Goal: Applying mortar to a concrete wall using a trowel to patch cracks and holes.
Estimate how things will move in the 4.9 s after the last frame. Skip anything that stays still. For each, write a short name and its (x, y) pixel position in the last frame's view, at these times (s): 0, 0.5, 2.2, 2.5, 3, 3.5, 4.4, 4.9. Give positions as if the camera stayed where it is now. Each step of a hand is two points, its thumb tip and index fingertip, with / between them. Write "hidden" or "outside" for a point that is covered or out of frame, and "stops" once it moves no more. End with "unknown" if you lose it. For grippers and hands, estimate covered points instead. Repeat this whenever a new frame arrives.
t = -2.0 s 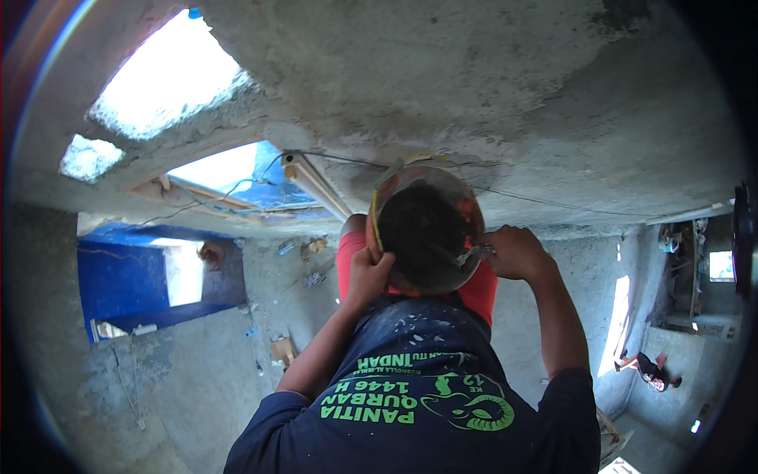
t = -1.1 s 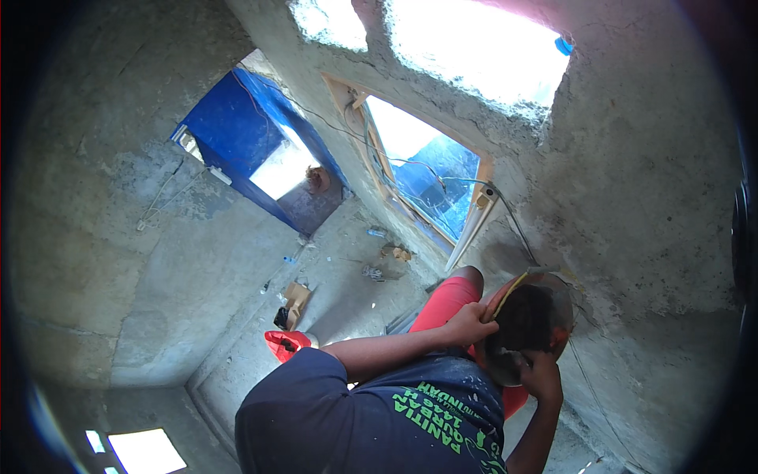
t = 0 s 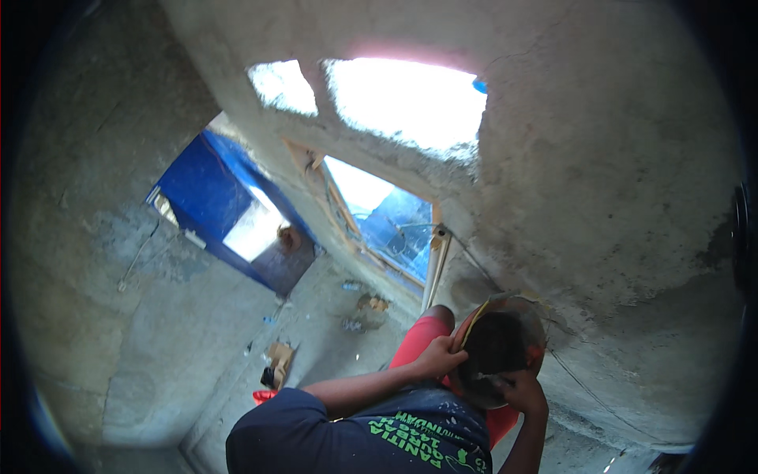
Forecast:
pointed metal trowel: (488, 378) (487, 375) outside outside outside outside (482, 54) outside
right hand: (498, 384)/(499, 377) (498, 383)/(497, 374) (586, 75)/(610, 10) outside (513, 55)/(519, 22) outside (524, 146)/(520, 82) (461, 60)/(459, 20)

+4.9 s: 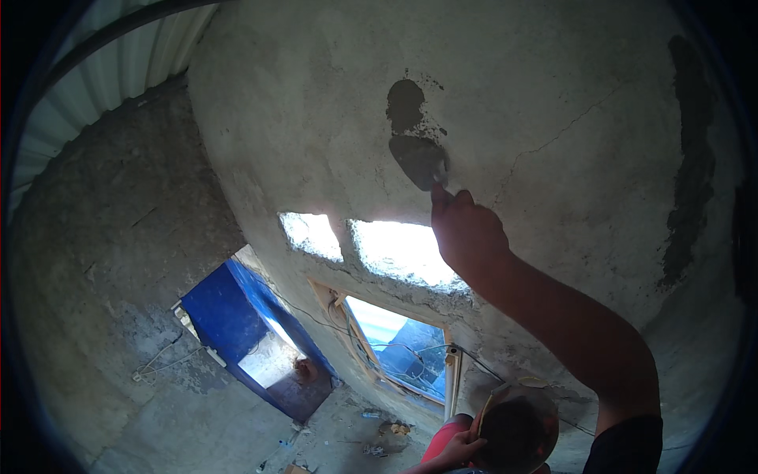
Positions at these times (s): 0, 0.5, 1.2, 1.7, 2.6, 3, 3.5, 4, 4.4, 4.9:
orange mortar bucket: (515, 429) (520, 430) (511, 419) (514, 429) (422, 434) (433, 429) (434, 428) (435, 428) (440, 427) (445, 425)
pointed metal trowel: (425, 167) (453, 131) (514, 417) (526, 438) (450, 450) (446, 454) (448, 457) (464, 436) (480, 401) (449, 177)
left hand: (487, 441)/(483, 442) (490, 440)/(488, 441) (486, 436)/(481, 446) (494, 428)/(482, 433) (403, 441)/(394, 448) (412, 440)/(393, 446) unknown
right hand: (452, 221)/(448, 190) (477, 199)/(473, 160) (533, 430)/(532, 416) (537, 451)/(538, 446) (477, 449)/(473, 434) (467, 446)/(464, 439) (463, 452)/(460, 448) (496, 442)/(485, 446) (519, 417)/(500, 418) (490, 249)/(491, 206)

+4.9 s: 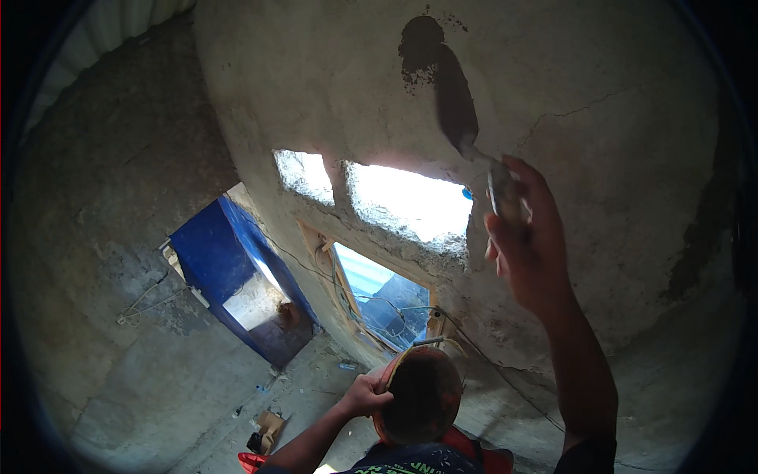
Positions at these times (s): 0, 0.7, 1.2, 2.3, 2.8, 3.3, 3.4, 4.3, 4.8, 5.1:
pointed metal trowel: (462, 124) (456, 153) (434, 83) (442, 131) (433, 156) (475, 189) (468, 189) (467, 153) (460, 363) (427, 421)
right hand: (497, 214)/(504, 166) (470, 223)/(473, 178) (448, 147)/(452, 112) (476, 218)/(478, 173) (457, 219)/(455, 180) (497, 263)/(498, 218) (492, 260)/(494, 213) (493, 231)/(487, 186) (493, 395)/(492, 366) (456, 422)/(453, 413)

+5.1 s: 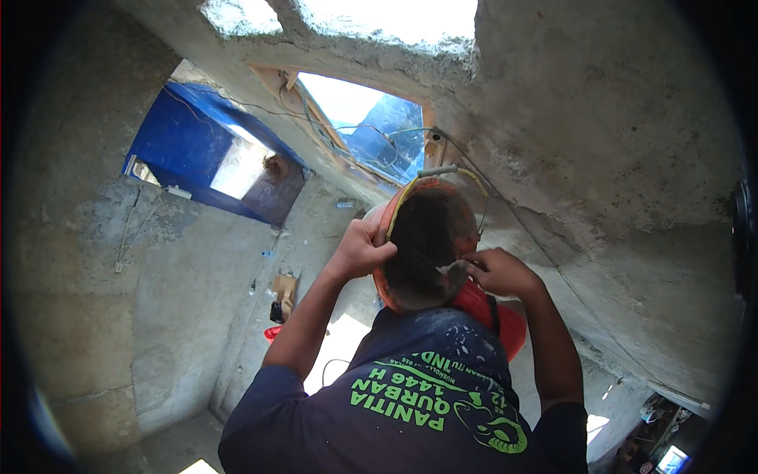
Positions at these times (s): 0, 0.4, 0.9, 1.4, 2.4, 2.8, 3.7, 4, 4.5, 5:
pointed metal trowel: (436, 274) (436, 274) (429, 278) (441, 259) outside outside outside outside outside outside
left hand: (390, 245)/(370, 253) (391, 247)/(373, 254) (396, 248)/(376, 253) (400, 233)/(388, 251) (401, 231)/(397, 243) (391, 236)/(387, 251) (386, 238)/(381, 257) (388, 239)/(383, 257) (390, 241)/(383, 260) (395, 238)/(387, 257)
right hand: (470, 275)/(464, 262) (462, 272)/(458, 263) (446, 268)/(445, 272) (482, 263)/(468, 269) (470, 20)/outside (502, 60)/(515, 18) (490, 52)/outside (553, 58)/(549, 5) (486, 25)/outside (515, 50)/outside

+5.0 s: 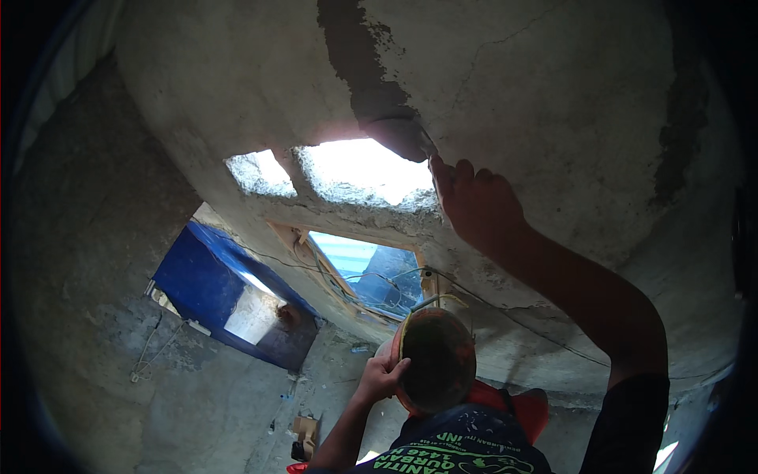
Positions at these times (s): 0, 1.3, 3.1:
pointed metal trowel: (406, 140) (400, 110) (363, 36)
right hand: (459, 196)/(442, 159) (456, 164)/(445, 127) (430, 109)/(413, 63)

